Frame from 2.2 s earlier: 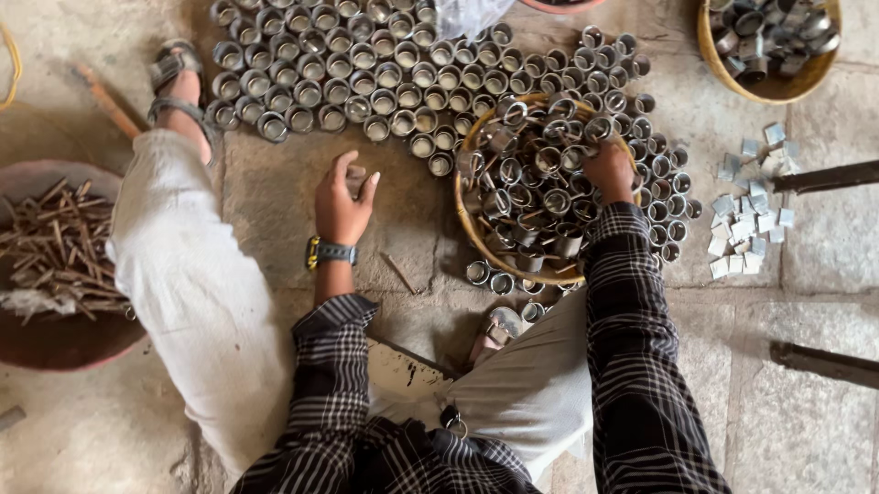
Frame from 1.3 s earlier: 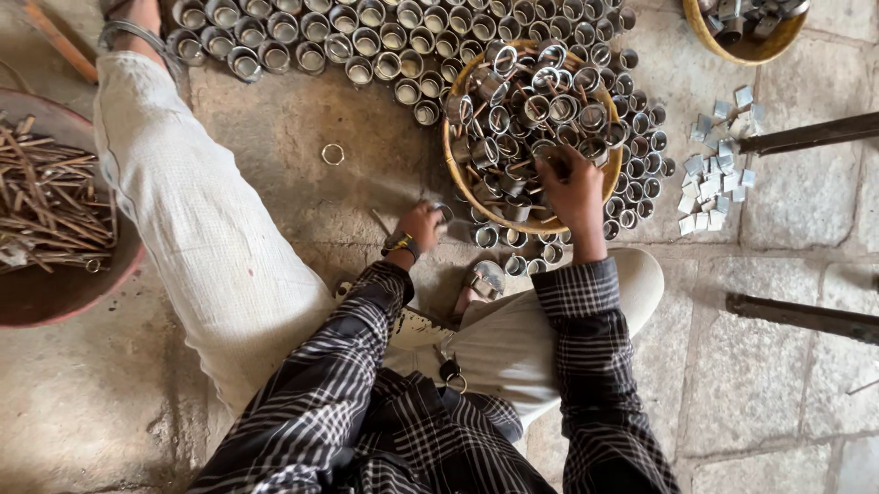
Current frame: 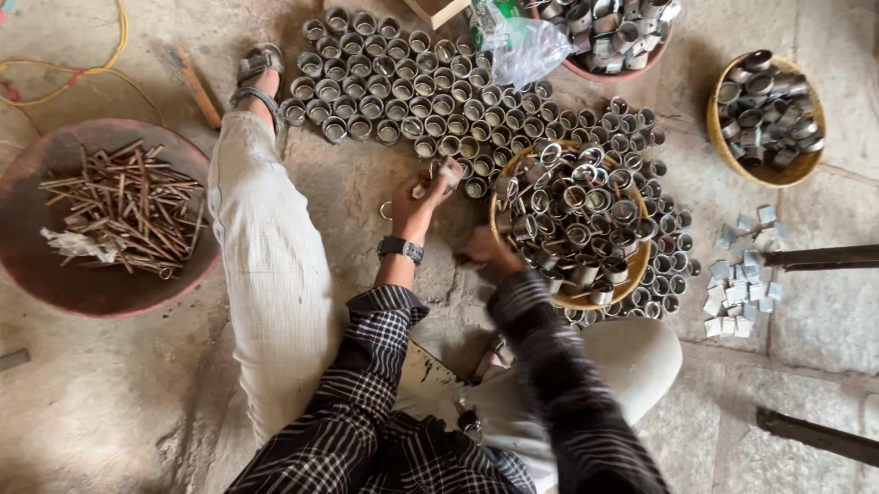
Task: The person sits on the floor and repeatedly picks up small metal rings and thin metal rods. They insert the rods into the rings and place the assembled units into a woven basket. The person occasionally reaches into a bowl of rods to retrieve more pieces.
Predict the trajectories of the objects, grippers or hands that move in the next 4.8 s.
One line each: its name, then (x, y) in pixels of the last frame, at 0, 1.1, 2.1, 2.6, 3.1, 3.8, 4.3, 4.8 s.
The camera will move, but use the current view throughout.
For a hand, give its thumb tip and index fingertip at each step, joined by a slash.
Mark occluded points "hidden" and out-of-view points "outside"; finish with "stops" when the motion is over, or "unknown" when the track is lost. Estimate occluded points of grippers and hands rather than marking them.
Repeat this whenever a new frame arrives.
short steel ring: (446, 174) (485, 181) (511, 193) (516, 192) (516, 194) (533, 212) (573, 194) (571, 185)
thin copper-colored rod: hidden (506, 214) (522, 219) (524, 218) (520, 218) (506, 205) (567, 191) hidden
left hand: (442, 176)/(442, 174) (467, 198)/(464, 180) (486, 215)/(488, 202) (487, 216)/(489, 199) (487, 216)/(489, 200) (489, 235)/(493, 221) (469, 193)/(452, 147) (478, 191)/(467, 137)
right hand: (452, 257)/(453, 253) (524, 244)/(524, 233) (522, 239)/(521, 226) (524, 239)/(523, 224) (518, 240)/(517, 229) (514, 223)/(513, 213) (575, 200)/(573, 194) (550, 203)/(568, 209)

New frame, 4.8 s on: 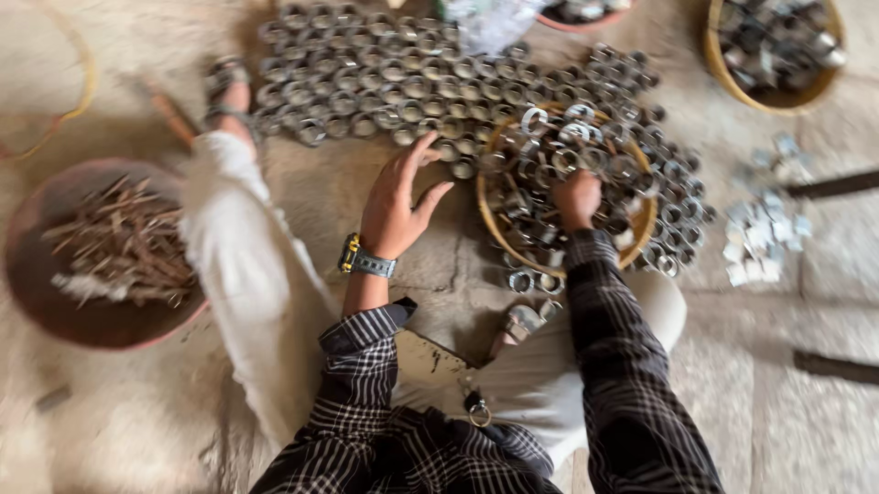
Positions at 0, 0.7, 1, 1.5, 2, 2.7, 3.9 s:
left hand: (451, 183)/(431, 127) (139, 308)/(132, 310) (163, 264)/(148, 271) (160, 270)/(152, 277) (169, 291)/(154, 283) (123, 250)/(103, 252) (104, 255)/(103, 263)
right hand: (549, 181)/(568, 186) (557, 180)/(569, 179) (543, 187)/(555, 185) (526, 191)/(535, 188) (529, 196)/(537, 191) (523, 199)/(533, 190) (533, 202)/(539, 192)

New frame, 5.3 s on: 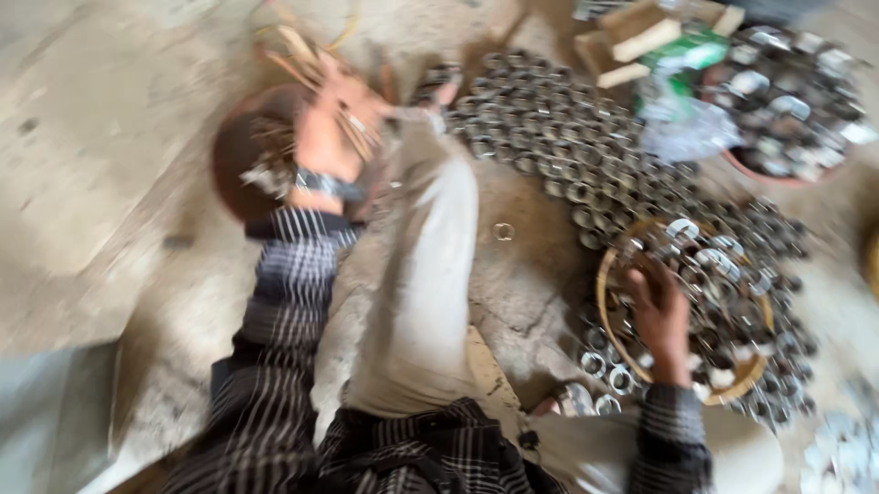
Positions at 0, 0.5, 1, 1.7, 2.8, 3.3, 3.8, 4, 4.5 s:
bunch of thin copper-colored rods: (330, 93) (587, 205) (578, 224) (612, 225) (568, 264) (541, 278) (536, 277) (538, 277) (553, 284)
short steel ring: (575, 206) (575, 206) (575, 206) (575, 206) (575, 206) (565, 208) (531, 226) (540, 217) (568, 221)
left hand: (341, 70)/(344, 78) (571, 197)/(573, 206) (562, 219)/(568, 222) (601, 236)/(597, 244) (553, 213)/(544, 215) (551, 215)/(549, 213) (529, 228)/(520, 225) (535, 223)/(526, 222) (560, 224)/(558, 209)
right hand: (634, 270)/(640, 255) (638, 297)/(610, 308) (609, 319)/(600, 326) (656, 274)/(602, 250) (535, 289)/(530, 293) (520, 295)/(523, 305) (515, 293)/(528, 295) (529, 284)/(536, 286) (597, 278)/(588, 274)

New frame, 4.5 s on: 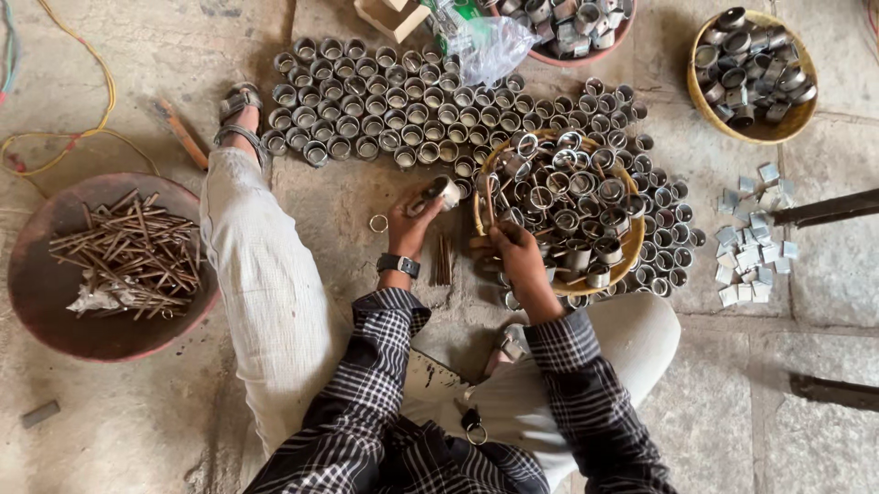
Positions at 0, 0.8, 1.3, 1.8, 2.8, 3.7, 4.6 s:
short steel ring: (441, 193) (508, 252) (485, 220) (444, 189) (441, 184) (470, 204) (469, 209)
thin copper-colored rod: (490, 206) (513, 187) (534, 186) (478, 214) (476, 216) (485, 229) (464, 205)
left hand: (438, 199)/(431, 184) (495, 272)/(495, 242) (497, 241)/(487, 221) (450, 204)/(443, 194) (456, 208)/(437, 196) (474, 231)/(473, 213) (469, 230)/(468, 220)
right hand: (495, 230)/(487, 230) (521, 210)/(509, 209) (530, 213)/(516, 214) (497, 244)/(495, 243) (494, 249)/(497, 233) (496, 240)/(495, 230) (489, 239)/(487, 229)

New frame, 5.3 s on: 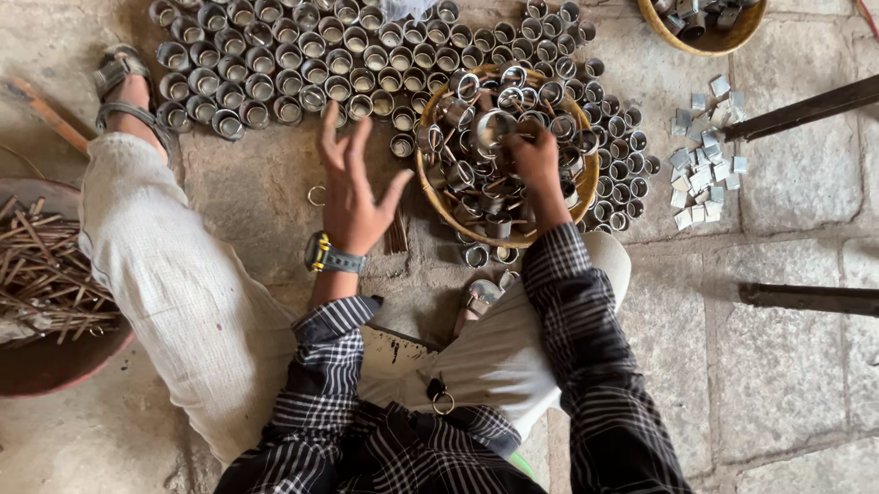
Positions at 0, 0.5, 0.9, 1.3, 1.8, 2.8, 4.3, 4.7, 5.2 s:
short steel ring: (336, 114) (336, 114) (336, 114) (336, 114) (321, 126) (327, 148) (338, 158) (370, 176) (378, 178)
thin copper-colored rod: hidden hidden hidden hidden hidden (397, 184) (420, 178) stops
left hand: (412, 171)/(359, 118) (387, 170)/(345, 123) (373, 192)/(360, 183) (364, 185)/(347, 170) (337, 152)/(337, 137) (364, 155)/(349, 139) (378, 167)/(357, 154) (399, 184)/(393, 169) (392, 183)/(390, 170)
right hand: (510, 142)/(508, 133) (487, 152)/(488, 152) (475, 144)/(482, 149) (463, 139)/(467, 141) (392, 244)/(405, 231) (400, 192)/(397, 193) (435, 183)/(443, 189) (429, 192)/(439, 191) (425, 194)/(439, 201)

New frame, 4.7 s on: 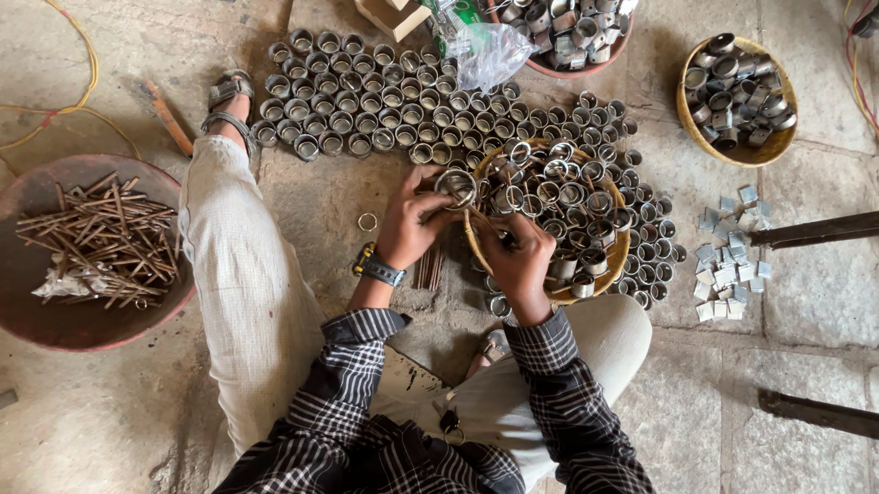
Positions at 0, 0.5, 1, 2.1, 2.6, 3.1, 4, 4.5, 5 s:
short steel ring: (456, 188) (459, 189) (455, 187) (463, 198) (466, 202) (521, 203) hidden hidden hidden
thin copper-colored rod: (474, 213) (476, 214) (472, 211) (458, 198) (453, 192) (517, 200) hidden hidden hidden
pair of short steel rings: hidden hidden hidden hidden hidden (505, 296) (505, 296) (498, 289) (462, 276)
left hand: (456, 215)/(453, 200) (450, 213)/(453, 199) (454, 213)/(450, 196) (460, 222)/(458, 214) (461, 225)/(461, 213) (463, 216)/(444, 170) (471, 268)/(466, 252) (506, 292)/(502, 273) (453, 289)/(455, 289)
right hand: (484, 221)/(493, 222) (480, 223)/(491, 232) (477, 219)/(491, 233) (480, 210)/(475, 226) (489, 211)/(484, 205) (530, 217)/(529, 207) (547, 192)/(557, 188) (555, 207)/(560, 202) (534, 205)/(540, 198)

